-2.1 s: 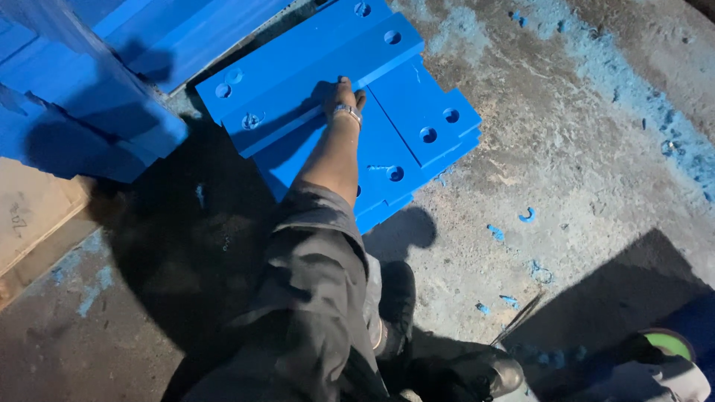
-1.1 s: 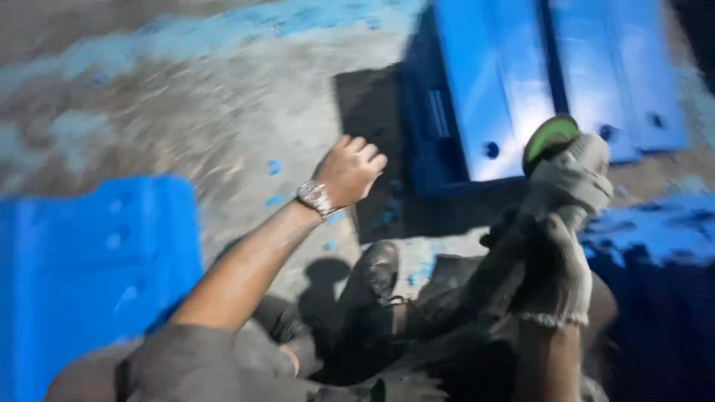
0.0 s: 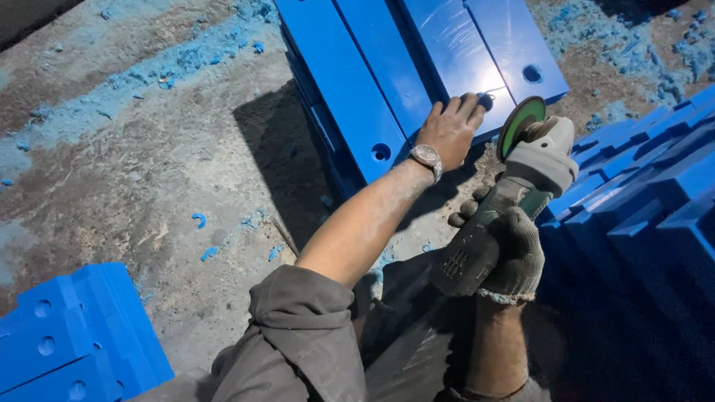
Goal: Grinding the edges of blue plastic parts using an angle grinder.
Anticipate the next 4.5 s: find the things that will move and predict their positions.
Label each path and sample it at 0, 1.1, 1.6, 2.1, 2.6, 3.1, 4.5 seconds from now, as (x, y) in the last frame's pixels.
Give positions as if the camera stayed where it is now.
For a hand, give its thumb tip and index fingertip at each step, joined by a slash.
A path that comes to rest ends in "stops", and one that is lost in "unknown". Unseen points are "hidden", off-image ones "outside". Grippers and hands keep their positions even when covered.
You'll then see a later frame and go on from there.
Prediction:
angle grinder with green disc: (514, 195) (497, 194) (488, 193) (474, 193) (477, 197) (473, 187) (295, 279)
blue plastic plate with holes: (452, 47) (370, 104) (351, 101) (325, 101) (342, 94) (240, 190) (155, 244)
left hand: (458, 140)/(479, 105) (402, 203)/(369, 159) (317, 214)/(301, 186) (279, 174)/(277, 174) (351, 108)/(331, 91) (267, 218)/(256, 201) (206, 232)/(190, 223)
right hand: (520, 215)/(492, 192) (502, 214)/(471, 195) (491, 210)/(468, 186) (475, 210)/(456, 190) (475, 213)/(468, 188) (467, 216)/(464, 193) (291, 341)/(311, 295)

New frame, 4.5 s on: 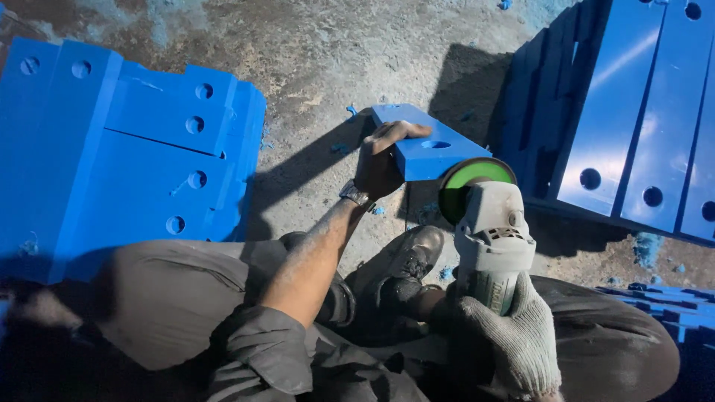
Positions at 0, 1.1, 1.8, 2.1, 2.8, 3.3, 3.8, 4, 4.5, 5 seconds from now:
angle grinder with green disc: (492, 251) (504, 253) (509, 253) (448, 255) (556, 264) (560, 260) (529, 246) (480, 215) (372, 193) (340, 191)
blue plastic plate with holes: (419, 136) (419, 139) (416, 141) (419, 137) (369, 137) (354, 116) (411, 144) (404, 153) (417, 147) (424, 144)
left hand: (427, 152)/(422, 133) (428, 154)/(425, 136) (422, 152)/(420, 138) (427, 160)/(420, 137) (373, 121)/(378, 92) (306, 102)/(299, 83) (340, 164)/(323, 143) (328, 175)/(324, 158) (331, 174)/(327, 165) (329, 173)/(330, 162)
right hand: (462, 301)/(485, 272) (468, 303)/(493, 275) (478, 299)/(494, 270) (433, 307)/(455, 265) (533, 292)/(533, 269) (535, 289)/(536, 272) (505, 271)/(519, 262) (459, 245)/(479, 234) (358, 211)/(371, 199) (331, 215)/(343, 198)

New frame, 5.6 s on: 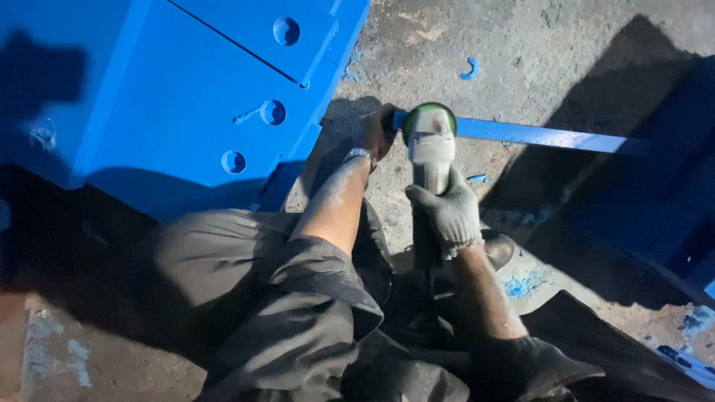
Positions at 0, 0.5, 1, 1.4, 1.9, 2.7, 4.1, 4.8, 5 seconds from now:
angle grinder with green disc: (431, 165) (443, 172) (510, 182) (439, 172) (505, 188) (536, 194) (574, 196) (555, 197) (545, 196)
blue plastic plate with holes: (520, 134) (517, 137) (504, 133) (509, 135) (502, 139) (491, 137) (450, 123) (434, 121) (433, 120)
left hand: (395, 123)/(401, 114) (401, 129)/(403, 116) (387, 132)/(378, 117) (387, 125)/(391, 118) (384, 134)/(387, 120) (385, 136)/(385, 118) (356, 120)/(343, 95) (412, 125)/(420, 109) (406, 121)/(416, 106)
right hand: (413, 190)/(430, 172) (422, 193)/(439, 179) (486, 193)/(496, 185) (426, 196)/(441, 182) (481, 198)/(494, 190) (514, 200)/(530, 193) (554, 198)/(555, 194) (539, 203)/(542, 198) (527, 203)/(538, 202)

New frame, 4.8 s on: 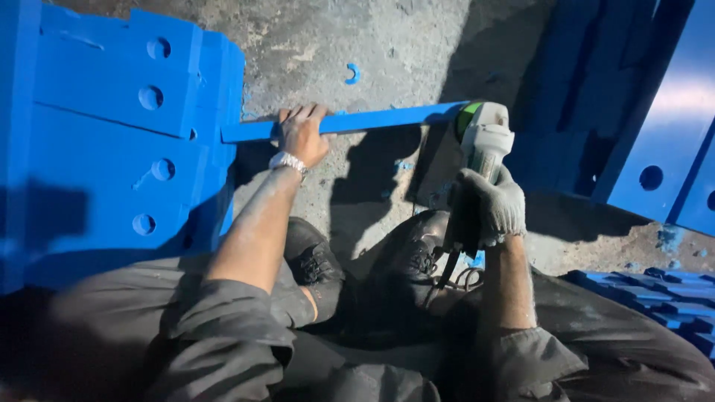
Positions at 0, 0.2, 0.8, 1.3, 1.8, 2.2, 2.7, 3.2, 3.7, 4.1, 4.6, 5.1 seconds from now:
angle grinder with green disc: (483, 159) (476, 159) (422, 160) (444, 146) (477, 149) (424, 159) (456, 155) (513, 156) (555, 159) (610, 179) (504, 234) (489, 224)
blue plastic plate with holes: (352, 122) (350, 120) (350, 120) (350, 121) (349, 122) (346, 120) (348, 119) (344, 121) (339, 126) (382, 89) (429, 85) (429, 87)
left hand: (333, 132)/(333, 115) (326, 130)/(328, 114) (330, 132)/(328, 114) (331, 134)/(330, 116) (321, 131)/(327, 115) (327, 134)/(327, 116) (321, 131)/(326, 115) (323, 130)/(326, 113) (414, 119)/(419, 110) (433, 84)/(433, 47) (405, 101)/(419, 83) (419, 110)/(429, 93)
right hand: (466, 170)/(475, 162) (459, 173)/(475, 166) (409, 182)/(424, 161) (426, 164)/(446, 151) (456, 162)/(471, 153) (409, 183)/(422, 164) (444, 171)/(455, 157) (499, 167)/(499, 163) (535, 173)/(524, 170) (606, 195)/(584, 188) (487, 251)/(482, 246) (460, 243)/(466, 232)

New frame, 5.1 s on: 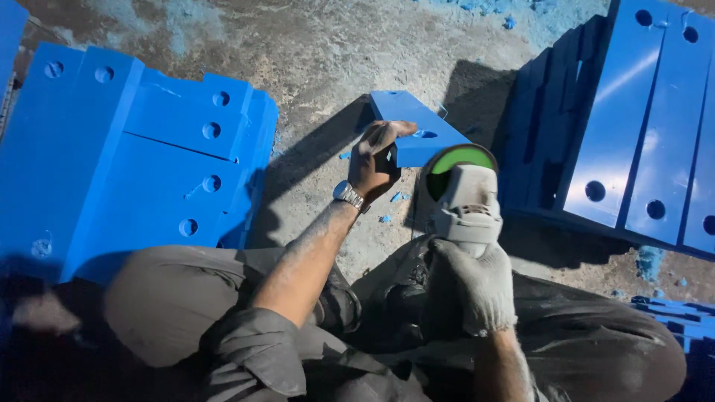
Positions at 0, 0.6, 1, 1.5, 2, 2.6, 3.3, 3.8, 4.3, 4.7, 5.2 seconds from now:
angle grinder with green disc: (465, 229) (480, 232) (499, 225) (513, 216) (511, 197) (475, 186) hidden hidden hidden (524, 178) outside
blue plastic plate with holes: (411, 125) (414, 122) (406, 116) (346, 94) (64, 42) (50, 222) (107, 187) (117, 173) (118, 186) stops
left hand: (405, 143)/(411, 128) (405, 141)/(414, 125) (390, 133)/(395, 120) (326, 116)/(318, 104) (126, 72)/(88, 39) (33, 289)/(8, 279) (137, 232)/(110, 217) (160, 209)/(113, 191) (193, 147)/(164, 128) (457, 265)/(454, 228) (648, 327)/(632, 274)
right hand: (441, 244)/(447, 239) (454, 247)/(455, 239) (476, 240)/(482, 235) (499, 231)/(496, 238) (497, 228)/(496, 227) (447, 240)/(446, 231) unknown

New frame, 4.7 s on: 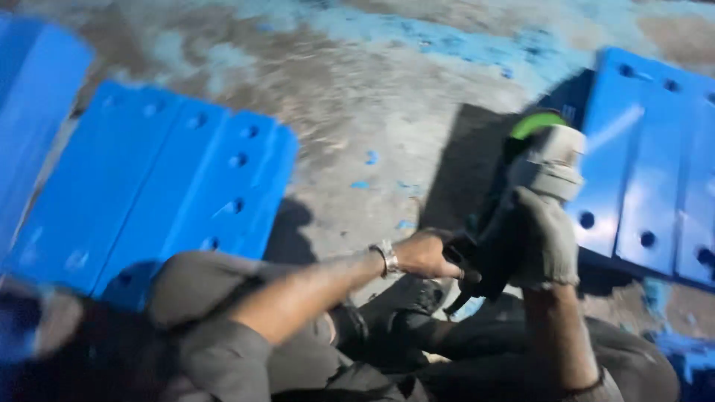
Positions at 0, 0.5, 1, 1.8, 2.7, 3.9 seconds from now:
angle grinder with green disc: (531, 201) outside outside outside outside (496, 250)
blue plastic plate with holes: hidden outside outside outside (598, 228) (392, 218)
left hand: (466, 275)/(465, 244) (650, 343)/(634, 293) (674, 299)/(706, 289) (653, 299)/(649, 257) (516, 244)/(517, 200) (363, 239)/(368, 219)
right hand: (526, 209)/(522, 190) (700, 269)/(692, 258) outside outside outside (480, 256)/(501, 258)

